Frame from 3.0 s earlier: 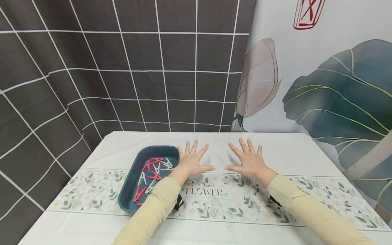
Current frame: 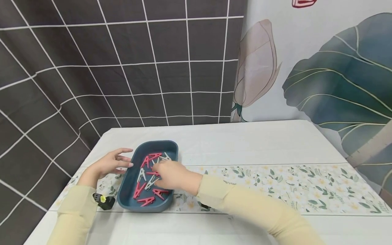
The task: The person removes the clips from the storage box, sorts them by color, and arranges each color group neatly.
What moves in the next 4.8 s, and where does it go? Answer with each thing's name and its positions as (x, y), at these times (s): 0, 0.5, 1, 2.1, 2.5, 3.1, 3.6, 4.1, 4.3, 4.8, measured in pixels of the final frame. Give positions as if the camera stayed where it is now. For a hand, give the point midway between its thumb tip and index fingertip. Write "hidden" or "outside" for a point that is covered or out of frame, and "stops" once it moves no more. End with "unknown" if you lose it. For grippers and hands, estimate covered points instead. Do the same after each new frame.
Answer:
red clothes clip: (160, 193) hidden hidden (149, 186) (148, 182) (168, 167) (187, 173) (194, 179) stops
left hand: (134, 158) (133, 162) (132, 164) (133, 164) (133, 164) (132, 164) (132, 167) stops
right hand: (155, 178) (154, 194) (158, 196) (153, 186) (150, 186) (170, 170) (191, 175) (197, 178) stops

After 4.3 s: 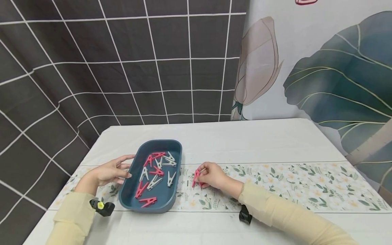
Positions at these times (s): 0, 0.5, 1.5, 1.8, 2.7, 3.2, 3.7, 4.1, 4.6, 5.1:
white clothes clip: (171, 178) (171, 178) (171, 178) (171, 178) hidden hidden hidden hidden (161, 170) (178, 159)
right hand: (198, 178) (198, 178) (187, 166) (169, 169) (167, 184) (165, 183) (164, 183) (159, 183) (165, 175) (180, 160)

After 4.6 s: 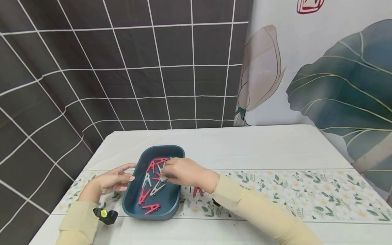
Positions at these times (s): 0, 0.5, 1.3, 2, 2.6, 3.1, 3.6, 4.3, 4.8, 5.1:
white clothes clip: (164, 175) (181, 164) (199, 162) (197, 166) (197, 166) (195, 163) stops
right hand: (167, 179) (183, 165) (200, 161) (199, 165) (200, 164) (196, 156) (179, 154) (171, 160) (171, 163) (171, 165)

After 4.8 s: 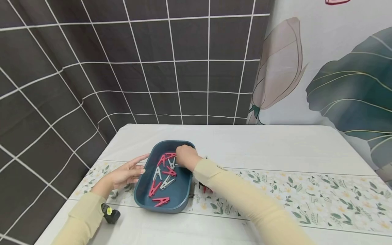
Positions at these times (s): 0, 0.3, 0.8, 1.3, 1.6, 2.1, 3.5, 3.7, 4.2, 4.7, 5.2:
white clothes clip: hidden hidden hidden hidden (174, 153) (177, 147) (217, 161) (220, 163) stops
right hand: (181, 159) (182, 161) (181, 162) (181, 159) (180, 154) (180, 148) (218, 157) (221, 159) (223, 159) (224, 159) (218, 154)

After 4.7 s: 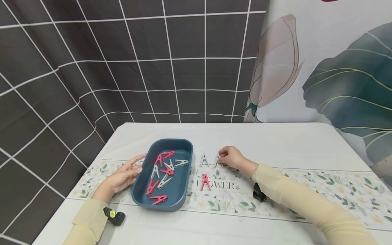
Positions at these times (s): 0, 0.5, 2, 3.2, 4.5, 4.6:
white clothes clip: (164, 181) (164, 181) (164, 181) (158, 187) (181, 162) (186, 159)
right hand: (221, 157) (216, 152) (163, 186) (161, 188) (183, 158) (189, 156)

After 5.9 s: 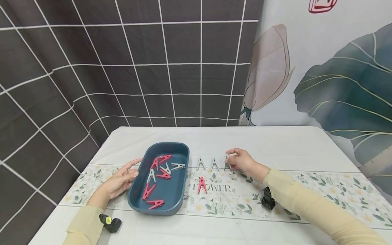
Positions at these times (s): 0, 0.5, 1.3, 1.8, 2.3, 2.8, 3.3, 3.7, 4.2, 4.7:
right hand: (229, 157) (229, 160) (221, 153) (191, 160) (161, 186) (153, 204) (159, 210) (160, 209) (158, 204) (156, 201)

